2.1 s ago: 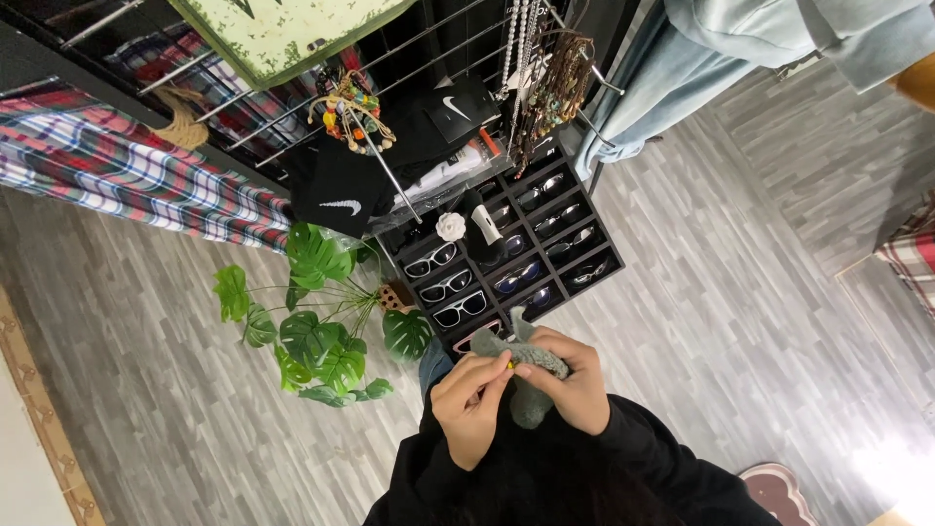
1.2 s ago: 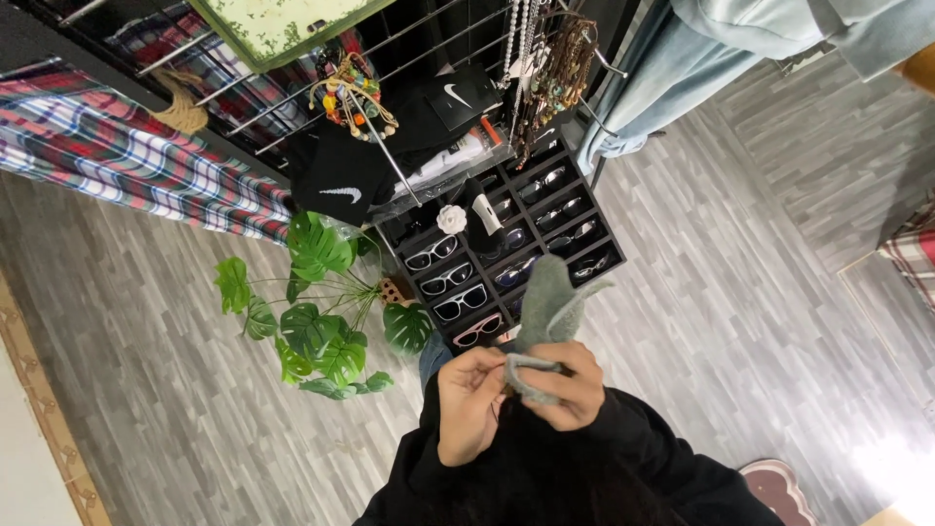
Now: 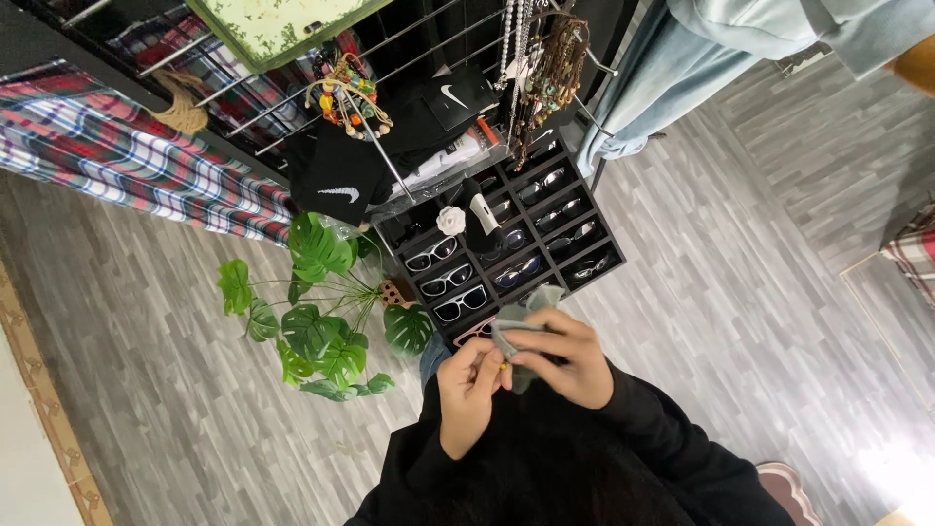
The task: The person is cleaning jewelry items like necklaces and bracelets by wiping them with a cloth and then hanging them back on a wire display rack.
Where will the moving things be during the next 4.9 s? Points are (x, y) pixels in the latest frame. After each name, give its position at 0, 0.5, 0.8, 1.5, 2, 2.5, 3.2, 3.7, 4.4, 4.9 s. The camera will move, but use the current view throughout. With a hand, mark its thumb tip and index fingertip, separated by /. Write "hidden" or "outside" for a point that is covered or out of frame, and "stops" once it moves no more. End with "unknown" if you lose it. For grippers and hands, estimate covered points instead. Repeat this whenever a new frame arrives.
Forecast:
gray-green cleaning cloth: (523, 324) (523, 326) (525, 374) (537, 336) (524, 329) (552, 329) (573, 311) (479, 230) (423, 149) (425, 150)
yellow-beaded cord bracelet: (504, 364) (510, 366) (499, 343) (529, 310) (517, 293) (366, 120) (358, 102) (349, 98) stops
left hand: (500, 350)/(512, 362) (508, 350)/(510, 370) (491, 342)/(499, 343) (463, 330)/(465, 326) (479, 282)/(487, 281) (353, 102)/(361, 93) (555, 169)/(560, 144) (342, 110)/(345, 97) (345, 98)/(347, 97) (345, 104)/(339, 112)
right hand: (514, 356)/(503, 333) (521, 349)/(525, 348) (523, 341)/(506, 331) (549, 299)/(542, 306) (542, 292)/(523, 280) (572, 289)/(560, 274) (612, 294)/(610, 318) (440, 167)/(429, 151) (372, 100)/(368, 93) (388, 95)/(383, 96)

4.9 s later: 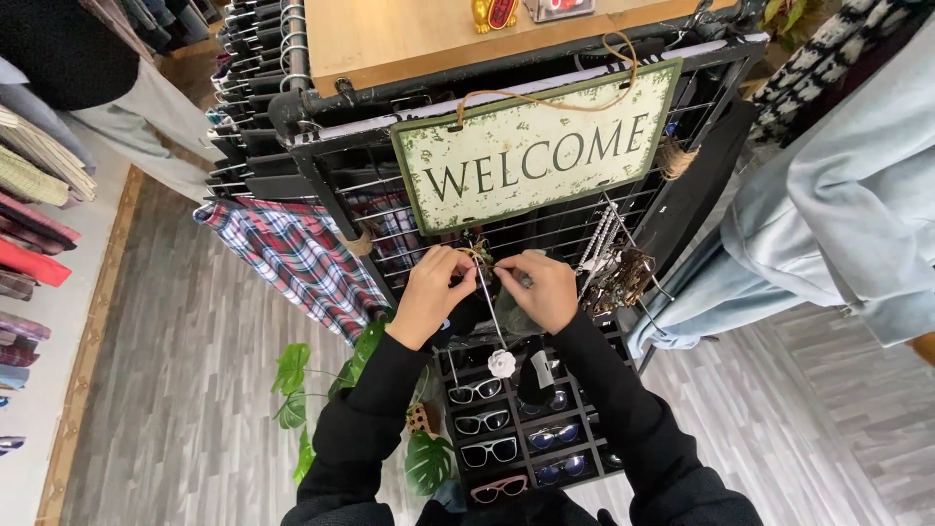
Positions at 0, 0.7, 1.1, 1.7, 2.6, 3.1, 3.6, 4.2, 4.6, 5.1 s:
gray-green cleaning cloth: (517, 311) (524, 314) (523, 324) (553, 297) (675, 364) (654, 326) (692, 376) (575, 443) (529, 453) (545, 452)
brown-beaded cord bracelet: hidden hidden hidden hidden hidden (642, 285) (677, 364) (537, 431) (468, 424) (439, 423)
left hand: (473, 268)/(468, 273) (468, 280)/(466, 282) (475, 288)/(476, 289) (394, 293)/(396, 295) (531, 458)/(565, 469) unknown
right hand: (502, 269)/(499, 268) (515, 273)/(512, 273) (507, 284)/(507, 284) (554, 274)/(552, 273) (687, 310)/(687, 302) (660, 277)/(657, 268) (710, 342)/(706, 334) (555, 414)/(552, 403) (532, 450)/(543, 431) (556, 477)/(567, 467)

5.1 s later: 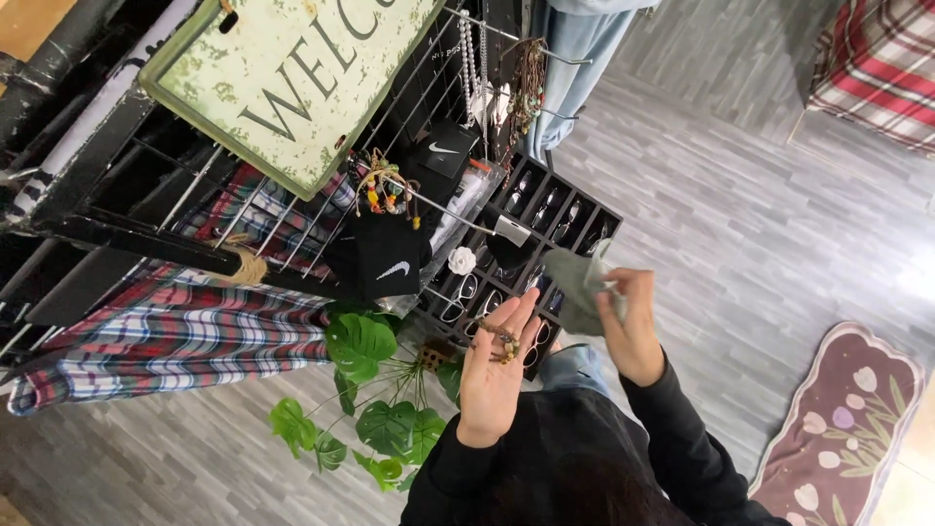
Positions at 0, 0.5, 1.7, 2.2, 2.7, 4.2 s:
gray-green cleaning cloth: (581, 286) (530, 353) (533, 367) (534, 382) (552, 406) (550, 380)
brown-beaded cord bracelet: (501, 345) (489, 360) (499, 385) (511, 403) (531, 406) (526, 388)
left hand: (483, 330)/(519, 303) (481, 351)/(514, 333) (457, 373)/(480, 381) (465, 398)/(485, 396) (520, 389)/(526, 394) (495, 358)/(503, 365)
right hand: (606, 295)/(607, 281) (581, 344)/(521, 327) (542, 332)/(522, 337) (525, 380)/(522, 375) (547, 372)/(531, 389) (540, 361)/(535, 353)

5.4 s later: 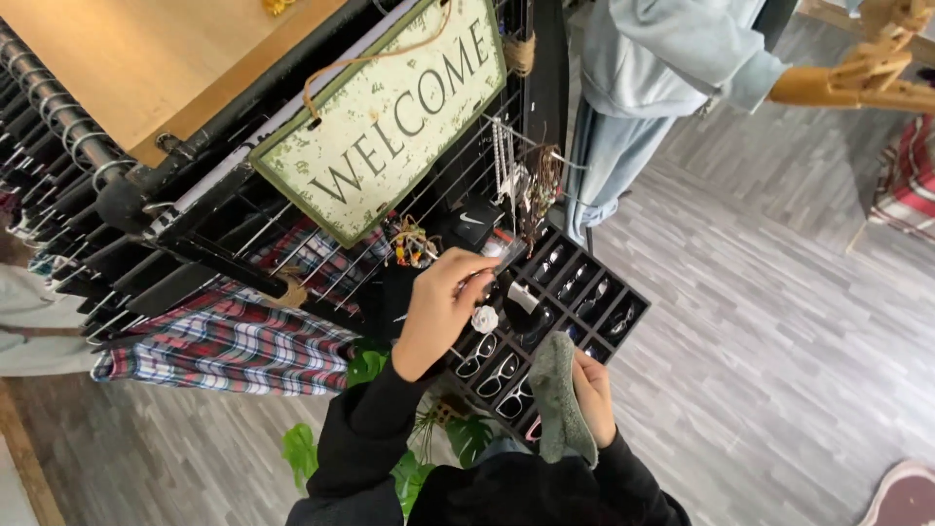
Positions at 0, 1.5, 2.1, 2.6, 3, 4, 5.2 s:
gray-green cleaning cloth: (560, 397) (600, 339) (614, 331) (646, 321) (645, 318) (651, 309) (622, 363)
brown-beaded cord bracelet: (484, 289) (429, 240) hidden hidden hidden hidden hidden
dark cord bracelet with red beads: hidden hidden hidden (550, 168) (558, 170) (663, 245) (585, 309)
left hand: (486, 275)/(499, 261) (414, 238)/(412, 226) (451, 238)/(454, 231) (549, 166)/(540, 164) (551, 166)/(552, 161) (645, 217)/(652, 221) (576, 317)/(587, 292)
right hand: (565, 351)/(543, 362) (592, 298)/(574, 313) (608, 289)/(592, 305) (651, 281)/(628, 282) (647, 277)/(624, 285) (663, 283)/(646, 286) (595, 321)/(593, 343)

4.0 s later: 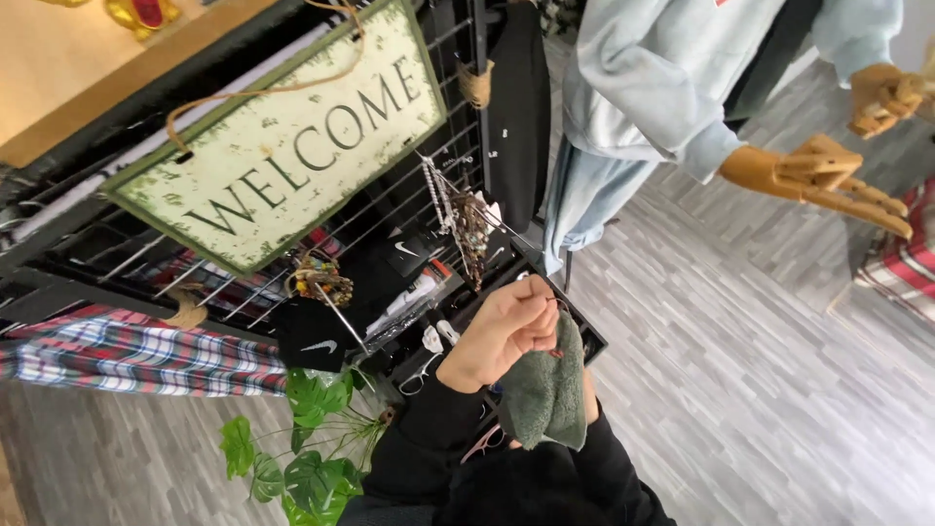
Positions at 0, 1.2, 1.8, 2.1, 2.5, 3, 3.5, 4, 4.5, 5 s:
gray-green cleaning cloth: (548, 392) (520, 436) (516, 431) (526, 419) (514, 414) (532, 397) (553, 397) (550, 396) (551, 399) (527, 424)
dark cord bracelet with red beads: (558, 333) (490, 374) (478, 397) (360, 357) (319, 305) hidden hidden hidden hidden hidden
thin cord bracelet with small beads: hidden hidden hidden hidden hidden hidden (469, 218) (496, 266) (550, 322) (528, 352)
left hand: (545, 299)/(551, 305) (472, 386)/(492, 358) (459, 404)/(480, 396) (361, 348)/(369, 331) (311, 303)/(310, 289) (478, 311)/(480, 294) (464, 201)/(464, 199) (501, 259)/(501, 267) (547, 310)/(551, 317) (485, 330)/(490, 328)
right hand: (564, 365)/(548, 365) (501, 386)/(497, 408) (503, 409)/(501, 395) (518, 397)/(512, 385) (504, 394)/(499, 383) (526, 373)/(520, 367) (552, 374)/(546, 363) (554, 371)/(548, 364) (569, 370)/(560, 378) (545, 383)/(530, 382)

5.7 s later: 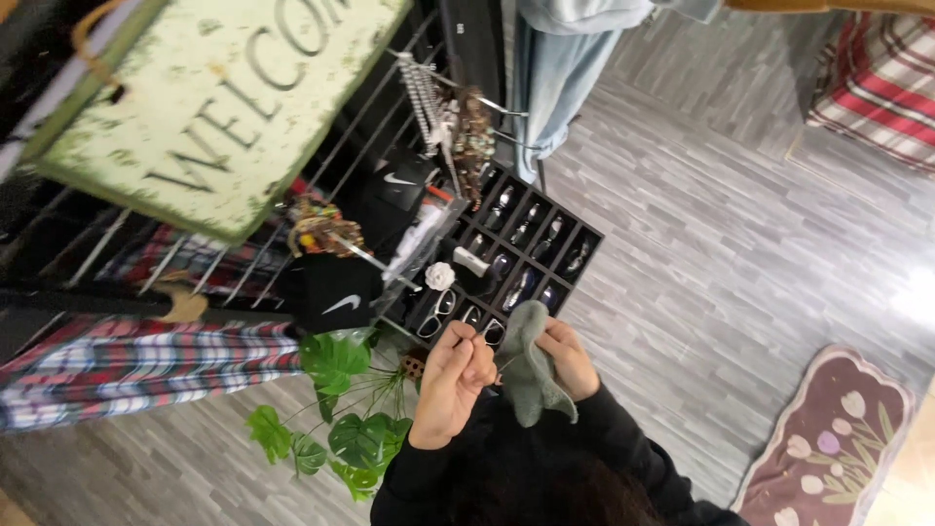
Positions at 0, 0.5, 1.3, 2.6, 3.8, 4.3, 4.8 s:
gray-green cleaning cloth: (530, 365) (542, 375) (548, 376) (398, 231) (452, 245) (493, 248) (528, 184)
thin cord bracelet with small beads: (492, 365) (424, 337) (366, 284) (340, 239) (336, 245) (330, 245) (328, 239)
left hand: (470, 342)/(476, 343) (425, 321)/(427, 314) (370, 272)/(374, 267) (323, 257)/(329, 254) (322, 246)/(318, 234) (326, 253)/(316, 229) (335, 258)/(320, 229)
right hand: (530, 330)/(519, 331) (550, 340)/(541, 358) (547, 353)/(545, 378) (361, 227)/(360, 226) (427, 220)/(411, 219) (470, 222)/(458, 222) (502, 132)/(505, 113)

